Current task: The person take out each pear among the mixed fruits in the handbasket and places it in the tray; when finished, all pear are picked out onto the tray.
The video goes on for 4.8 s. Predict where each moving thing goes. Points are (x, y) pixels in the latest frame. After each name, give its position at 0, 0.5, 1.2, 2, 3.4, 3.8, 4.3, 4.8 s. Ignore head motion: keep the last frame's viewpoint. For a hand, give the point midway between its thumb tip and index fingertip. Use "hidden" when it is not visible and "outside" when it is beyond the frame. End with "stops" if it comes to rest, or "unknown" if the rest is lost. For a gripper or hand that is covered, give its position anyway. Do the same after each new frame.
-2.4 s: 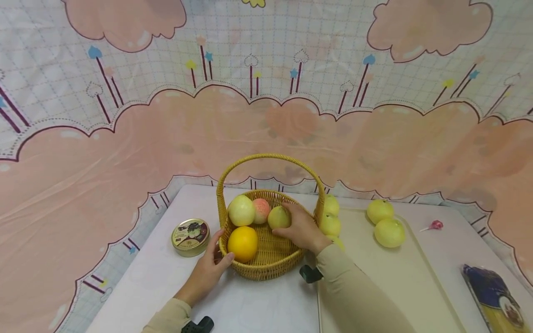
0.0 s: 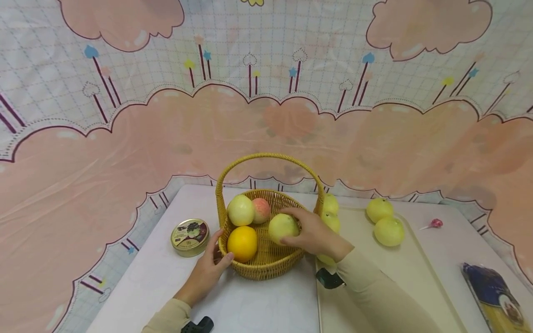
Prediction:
yellow-green pear: (283, 229) (312, 234) (359, 243) (389, 252) (402, 257) stops
right hand: (275, 225) (304, 230) (352, 236) (384, 245) (397, 249) (398, 248) (396, 240) (382, 236)

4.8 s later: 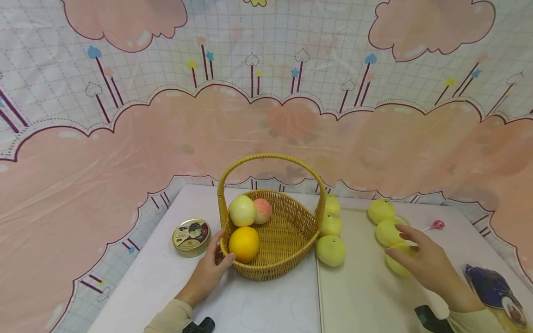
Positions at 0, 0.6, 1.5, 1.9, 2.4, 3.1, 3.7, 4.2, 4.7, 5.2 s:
right hand: (384, 237) (342, 231) (289, 220) (273, 217) (257, 211) (249, 211) (243, 204) (236, 206) stops

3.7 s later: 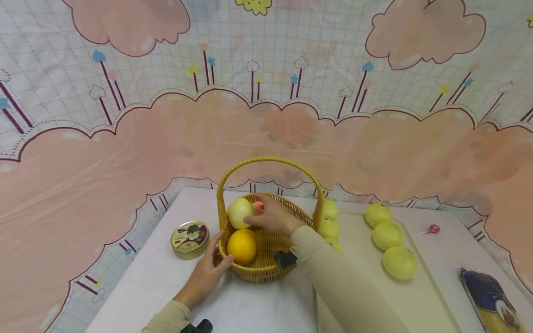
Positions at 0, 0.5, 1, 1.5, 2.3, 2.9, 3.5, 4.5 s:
pale yellow pear: (241, 213) (241, 213) (241, 213) (241, 213) (252, 211) (269, 224) (287, 235) (314, 236)
right hand: (242, 206) (235, 208) (234, 208) (234, 210) (245, 208) (264, 220) (282, 232) (310, 233)

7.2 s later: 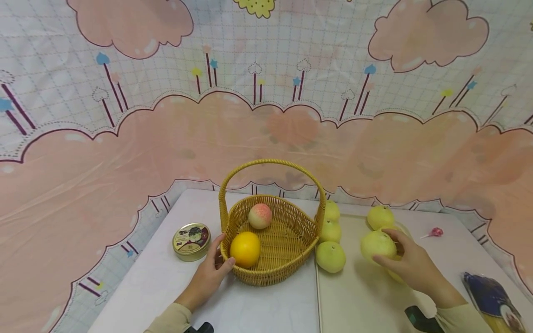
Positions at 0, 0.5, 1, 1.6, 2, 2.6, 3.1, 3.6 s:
pale yellow pear: (378, 249) (377, 253) (374, 259) (370, 266) (368, 268) stops
left hand: (225, 244) (225, 245) (225, 245) (226, 244) (225, 244) (225, 245) (225, 246) (215, 233)
right hand: (371, 243) (369, 247) (367, 253) (364, 260) (362, 263) (361, 264) (361, 263) (372, 252)

